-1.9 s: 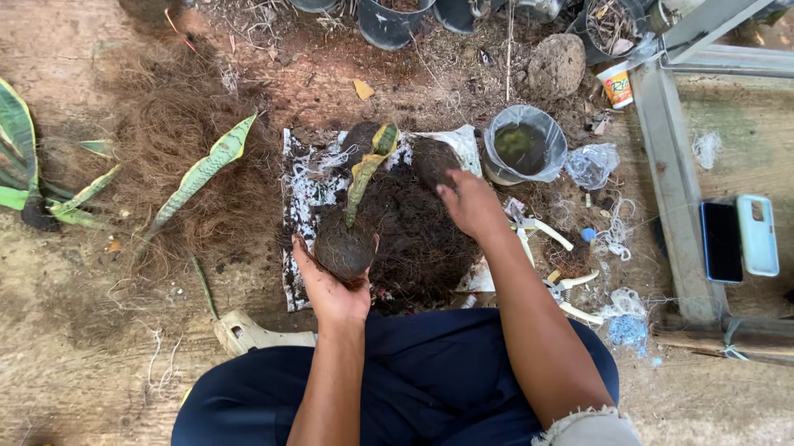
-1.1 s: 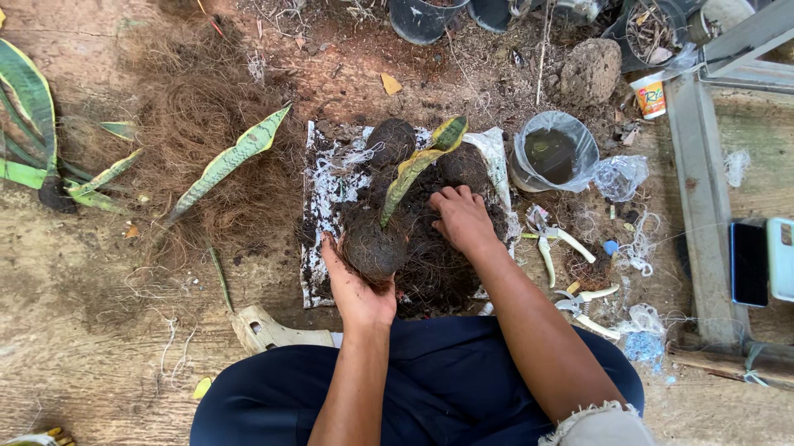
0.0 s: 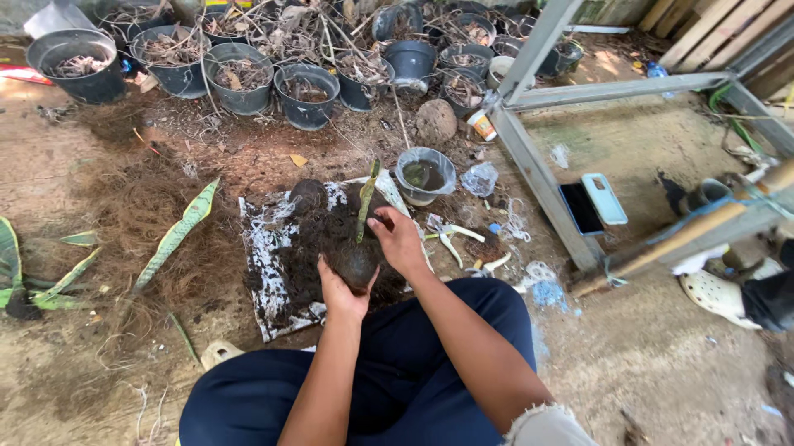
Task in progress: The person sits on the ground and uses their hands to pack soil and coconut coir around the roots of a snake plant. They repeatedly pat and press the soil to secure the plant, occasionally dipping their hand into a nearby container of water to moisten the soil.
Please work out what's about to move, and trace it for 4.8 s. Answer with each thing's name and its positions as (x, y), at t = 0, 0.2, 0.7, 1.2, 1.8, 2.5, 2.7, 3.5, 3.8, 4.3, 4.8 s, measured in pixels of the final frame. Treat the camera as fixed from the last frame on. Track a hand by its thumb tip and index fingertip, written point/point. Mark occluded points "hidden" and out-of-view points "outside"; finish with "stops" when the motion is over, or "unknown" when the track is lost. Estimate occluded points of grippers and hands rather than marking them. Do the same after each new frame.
snake plant with soil root ball: (355, 259) (362, 262) (353, 263) (354, 270) (351, 278) (346, 266) (341, 260) (322, 255) (325, 260) (316, 268) (314, 269)
left hand: (322, 255)/(342, 242) (328, 258)/(353, 245) (318, 261)/(346, 243) (315, 269)/(342, 249) (306, 285)/(331, 260) (305, 272)/(327, 247) (300, 268)/(322, 245) (284, 245)/(308, 231) (286, 254)/(312, 248) (281, 257)/(306, 250) (282, 272)/(305, 264)
right hand: (369, 223)/(373, 216) (372, 227)/(370, 216) (375, 238)/(378, 220) (373, 236)/(375, 217) (371, 244)/(373, 226) (369, 227)/(363, 219) (366, 221)/(363, 214) (349, 221)/(351, 206) (338, 223)/(346, 217) (326, 227)/(323, 221) (331, 241)/(321, 235)

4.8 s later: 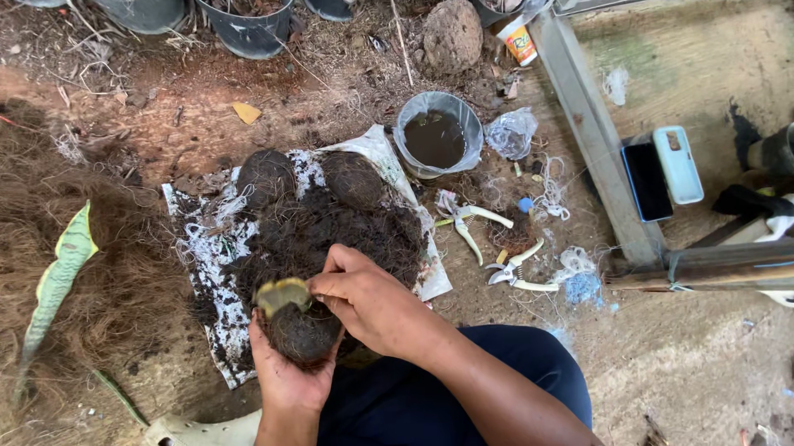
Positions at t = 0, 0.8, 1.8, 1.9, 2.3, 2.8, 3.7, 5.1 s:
snake plant with soil root ball: (301, 327) (278, 301) (280, 304) (286, 302) (282, 313) (285, 310) (274, 312) (250, 327)
left hand: (255, 316)/(287, 293) (236, 305)/(273, 279) (233, 295)/(280, 272) (246, 294)/(289, 274) (250, 306)/(277, 283) (242, 303)/(283, 282) (210, 318)/(267, 280) (200, 326)/(238, 289)
right hand: (326, 303)/(310, 293) (318, 311)/(290, 274) (280, 328)/(280, 256) (291, 324)/(285, 243) (284, 328)/(279, 278) (284, 315)/(278, 267) (278, 322)/(267, 271) (248, 391)/(247, 290)

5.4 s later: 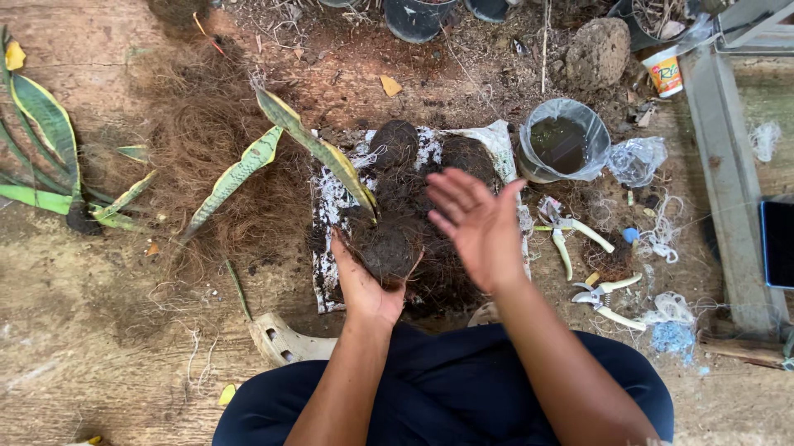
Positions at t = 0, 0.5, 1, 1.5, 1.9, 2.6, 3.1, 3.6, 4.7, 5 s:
snake plant with soil root ball: (387, 244) (374, 243) (376, 242) (375, 240) (362, 237) (331, 229) stops
left hand: (334, 237)/(370, 215) (324, 239)/(354, 219) (325, 238)/(356, 216) (323, 239)/(353, 219) (312, 237)/(343, 216) (283, 239)/(310, 211) stops
right hand: (523, 183)/(446, 172) (427, 238)/(431, 205) (427, 221)/(419, 194) (437, 216)/(438, 210) (435, 220)/(429, 198) (430, 240)/(432, 225) (412, 263)/(412, 238) (431, 217)/(430, 191) (397, 239)/(396, 210) (419, 214)/(412, 192)

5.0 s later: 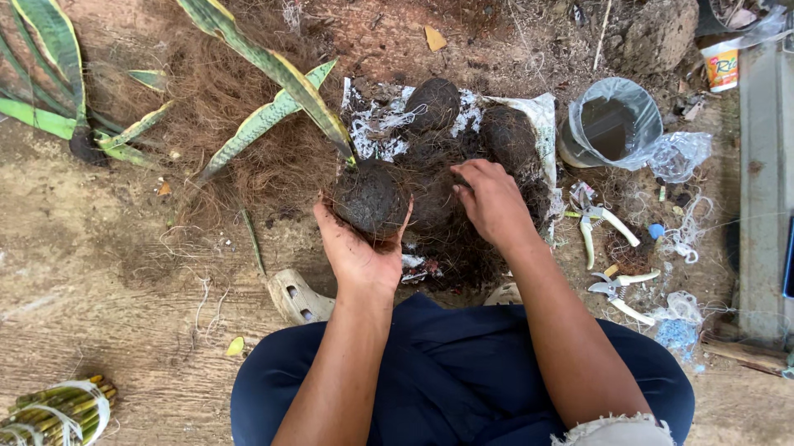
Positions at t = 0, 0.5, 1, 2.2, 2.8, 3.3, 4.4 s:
right hand: (459, 192)/(453, 167) (448, 203)/(447, 169) (459, 200)/(456, 193) (572, 125)/(559, 120) (493, 178)/(485, 172) (452, 206)/(454, 208) (422, 251)/(446, 247)

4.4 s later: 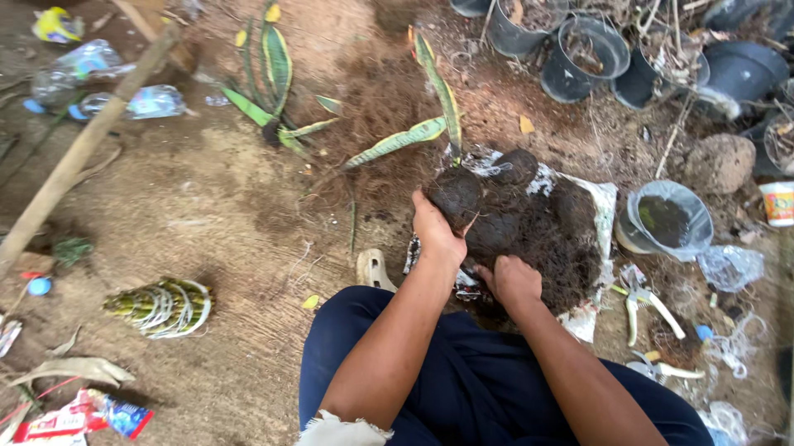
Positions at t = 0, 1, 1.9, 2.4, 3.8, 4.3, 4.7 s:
snake plant with soil root ball: (455, 191) (433, 187) (441, 197) (445, 198) (452, 187) (440, 185) (442, 182)
left hand: (418, 187)/(443, 176) (392, 189)/(413, 180) (407, 194)/(428, 185) (409, 193)/(432, 183) (418, 182)/(439, 173) (407, 177)/(429, 167) (409, 179)/(431, 171)
right hand: (480, 270)/(501, 274) (535, 218)/(532, 219) (607, 211)/(610, 214) (709, 217)/(708, 218) (601, 239)/(613, 227) (487, 237)/(488, 200) (485, 224)/(497, 205)

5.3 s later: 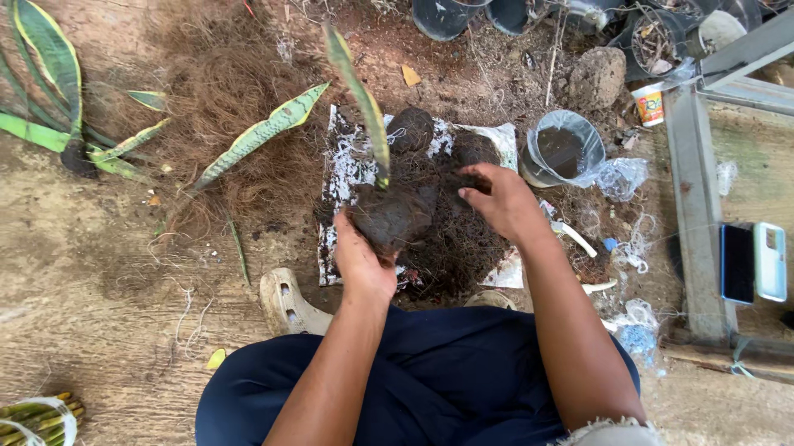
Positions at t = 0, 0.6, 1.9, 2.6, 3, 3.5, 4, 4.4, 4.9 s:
snake plant with soil root ball: (386, 213) (398, 227) (406, 233) (405, 237) (414, 233) (419, 235) (414, 241) (416, 242) (425, 245)
left hand: (341, 210)/(366, 197) (356, 215)/(383, 207) (368, 211)/(399, 209) (368, 215)/(402, 211) (371, 215)/(399, 212) (372, 212)/(403, 216) (368, 217)/(402, 213) (377, 219)/(410, 215) (375, 212)/(422, 215)
right hand: (461, 195)/(461, 177) (428, 215)/(426, 191) (419, 221)/(409, 185) (402, 231)/(404, 208) (420, 218)/(406, 194) (430, 218)/(409, 207) (423, 226)/(408, 201) (413, 231)/(405, 221) (423, 222)/(410, 217)

